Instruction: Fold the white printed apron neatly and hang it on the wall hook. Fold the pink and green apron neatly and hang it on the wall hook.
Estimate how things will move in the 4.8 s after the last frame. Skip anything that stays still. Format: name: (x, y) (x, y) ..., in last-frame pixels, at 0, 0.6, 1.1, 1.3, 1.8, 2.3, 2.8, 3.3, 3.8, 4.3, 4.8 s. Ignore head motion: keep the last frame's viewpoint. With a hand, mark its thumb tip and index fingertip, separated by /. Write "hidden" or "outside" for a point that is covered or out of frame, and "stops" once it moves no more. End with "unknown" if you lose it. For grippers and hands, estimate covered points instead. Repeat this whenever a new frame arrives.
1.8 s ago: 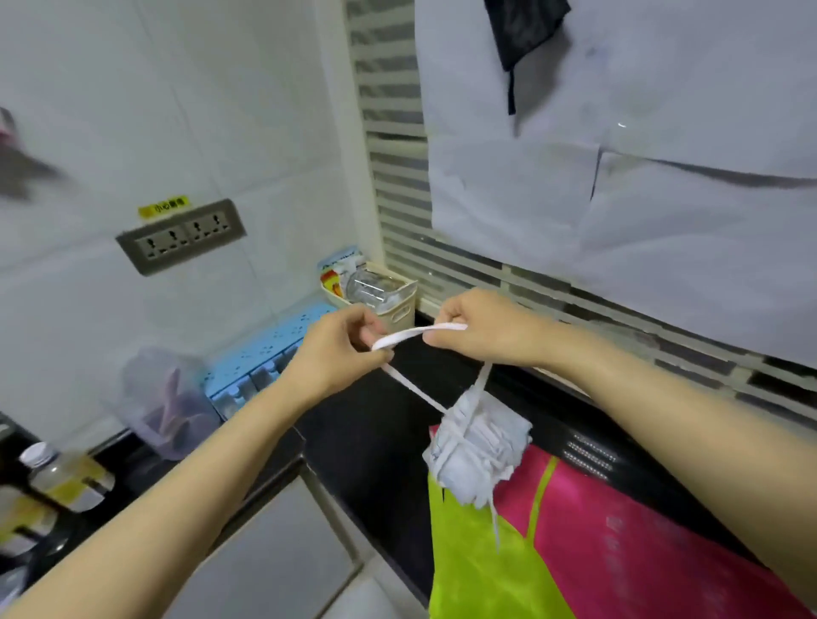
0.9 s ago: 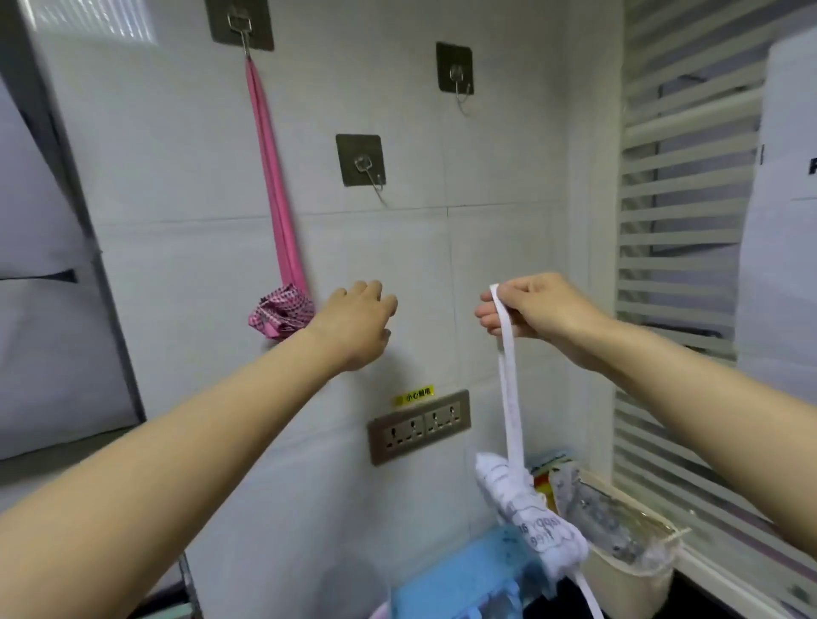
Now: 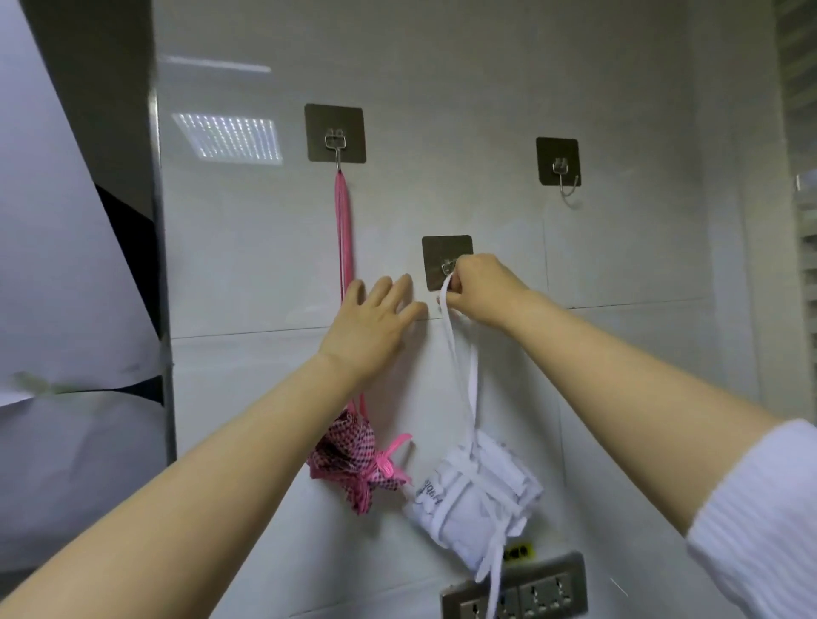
white printed apron: (475, 498) (491, 532) (490, 519) stops
left hand: (380, 360)/(404, 318) (379, 347)/(407, 314) (435, 402)/(446, 381) outside unknown
right hand: (451, 290)/(463, 294) (468, 304)/(462, 295) (536, 404)/(526, 373) outside/(642, 570) unknown

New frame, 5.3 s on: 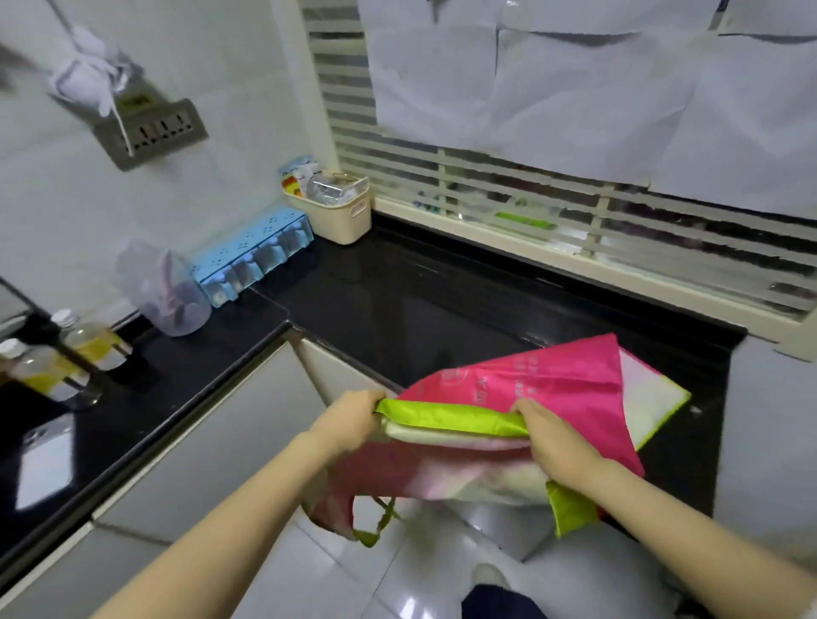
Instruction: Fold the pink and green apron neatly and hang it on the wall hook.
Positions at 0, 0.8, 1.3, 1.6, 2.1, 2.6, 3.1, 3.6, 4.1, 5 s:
pink and green apron: (492, 434) (374, 491) (407, 467) (456, 472) (502, 401) (516, 394) (501, 430) (509, 434) (500, 442) (474, 415)
left hand: (387, 426)/(383, 418) (203, 461)/(207, 442) (223, 453)/(243, 459) (278, 439)/(268, 446) (364, 248)/(379, 253) (442, 257)/(454, 240) (489, 370)/(489, 344) (499, 358)/(506, 330) (430, 348)/(440, 325) (356, 259)/(362, 261)
right hand: (542, 440)/(513, 421) (415, 431)/(396, 414) (477, 429)/(450, 410) (565, 433)/(541, 435) (651, 261)/(645, 250) (622, 255)/(609, 242) (543, 402)/(542, 366) (547, 368)/(553, 341) (491, 332)/(470, 307) (417, 271)/(416, 271)

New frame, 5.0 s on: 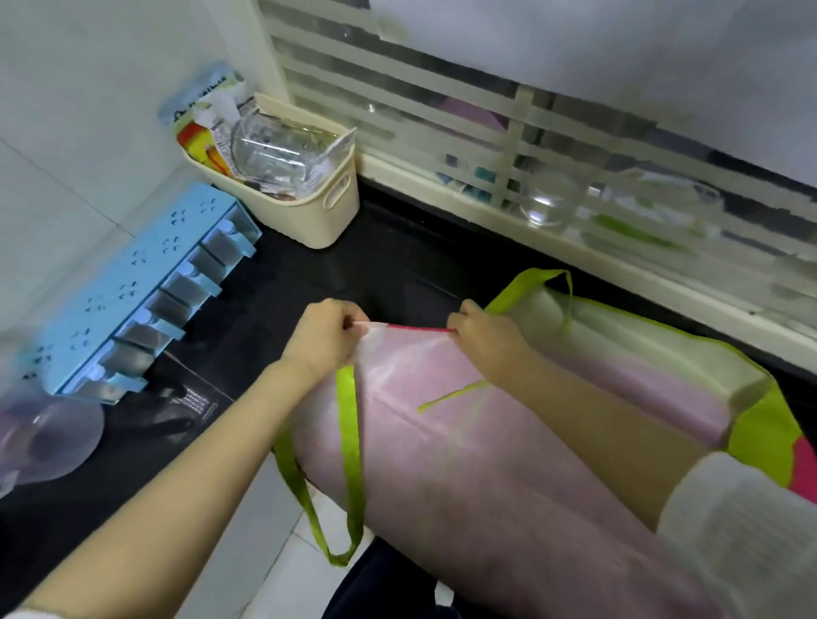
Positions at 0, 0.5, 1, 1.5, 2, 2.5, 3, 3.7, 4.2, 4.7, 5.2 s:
pink and green apron: (511, 447) (515, 434) (553, 454) (564, 470) (570, 490) (587, 510) (614, 518) (635, 551) outside outside outside
left hand: (355, 326)/(366, 332) (391, 358)/(402, 328) (477, 476)/(486, 449) (587, 491)/(623, 461) (674, 584)/(695, 528) (681, 583)/(700, 529) (710, 609)/(723, 537) outside outside outside outside
right hand: (461, 327)/(455, 319) (443, 370)/(423, 334) (602, 504)/(612, 478) (691, 479)/(692, 439) outside outside outside outside outside outside outside

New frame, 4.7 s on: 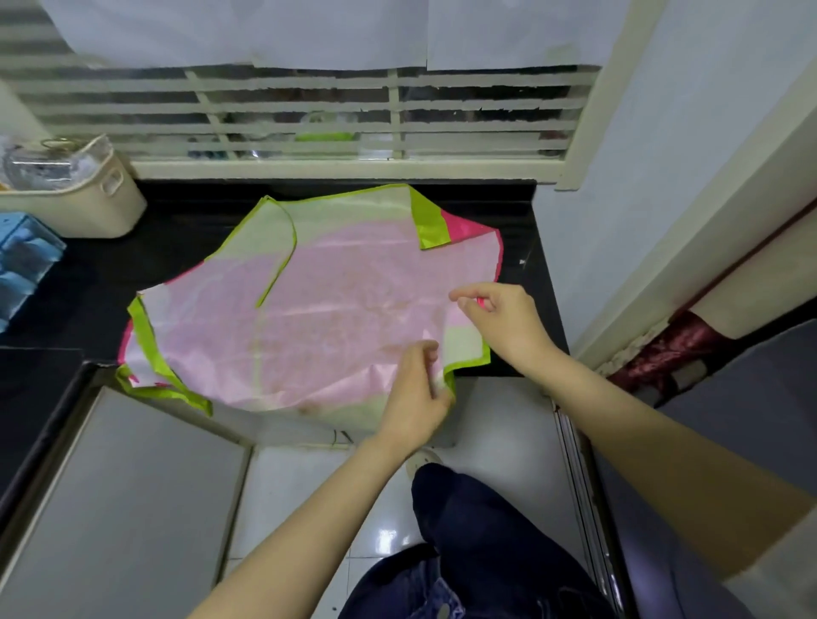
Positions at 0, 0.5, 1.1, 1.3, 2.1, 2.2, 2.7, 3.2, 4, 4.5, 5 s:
pink and green apron: (325, 306) (315, 299) (337, 279) (341, 269) (359, 275) (361, 284) (377, 309) (398, 324) (411, 315) (398, 306) (391, 314)
left hand: (441, 389)/(439, 352) (377, 364)/(378, 360) (328, 332)/(323, 334) (296, 233)/(302, 226) (363, 336)/(390, 309) (373, 349)/(397, 326) (411, 320)/(425, 304) (410, 316)/(429, 275) (410, 292)/(408, 268) (334, 278)/(332, 268) (341, 296)/(337, 292)
right hand: (463, 296)/(450, 293) (458, 248)/(449, 243) (493, 247)/(483, 244) (501, 221)/(493, 218) (469, 302)/(461, 311) (477, 324)/(468, 330) (473, 300)/(464, 289) (482, 254)/(473, 258) (457, 291)/(448, 267) (417, 273)/(389, 250) (355, 257)/(374, 253)

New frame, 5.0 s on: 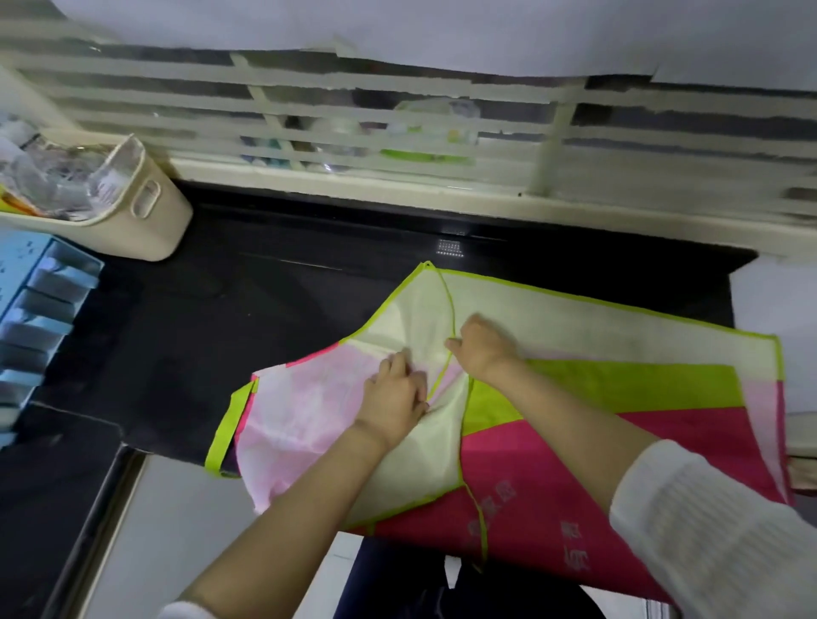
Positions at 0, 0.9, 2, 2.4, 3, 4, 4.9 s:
pink and green apron: (492, 440) (499, 422) (499, 391) (484, 386) (474, 383) (444, 384) (449, 381)
left hand: (426, 401)/(421, 393) (400, 323)/(405, 299) (364, 383)/(367, 378) (295, 366)/(306, 338) (268, 316)/(263, 338) (235, 339)/(239, 337) (360, 369)/(370, 331)
right hand: (450, 336)/(474, 325) (484, 376)/(450, 367) (431, 387)/(417, 351) (449, 326)/(432, 312) (458, 291)/(460, 288) (417, 267)/(423, 260) (429, 264)/(421, 229)

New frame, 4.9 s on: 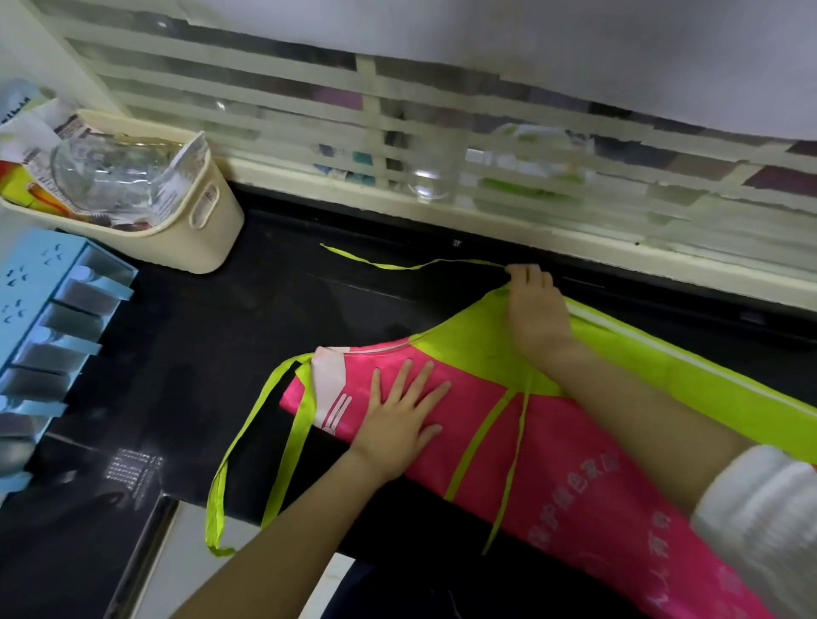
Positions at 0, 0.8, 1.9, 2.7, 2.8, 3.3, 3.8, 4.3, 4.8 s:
pink and green apron: (549, 447) (565, 478) (575, 484) (575, 476) (569, 477) (544, 486) (540, 485) (532, 477) (553, 481)
left hand: (445, 423)/(449, 376) (434, 448)/(433, 408) (495, 337)/(493, 329) (488, 361)/(509, 335) (501, 378)/(511, 346) (469, 401)/(472, 365) (467, 382)/(475, 349) (646, 428)/(673, 393) (669, 423)/(691, 385)
right hand: (522, 308)/(514, 267) (498, 287)/(509, 230) (582, 351)/(582, 348) (599, 348)/(584, 322) (603, 362)/(586, 328) (511, 455)/(512, 408) (612, 422)/(613, 384) (756, 455)/(778, 421) (792, 409)/(798, 415)

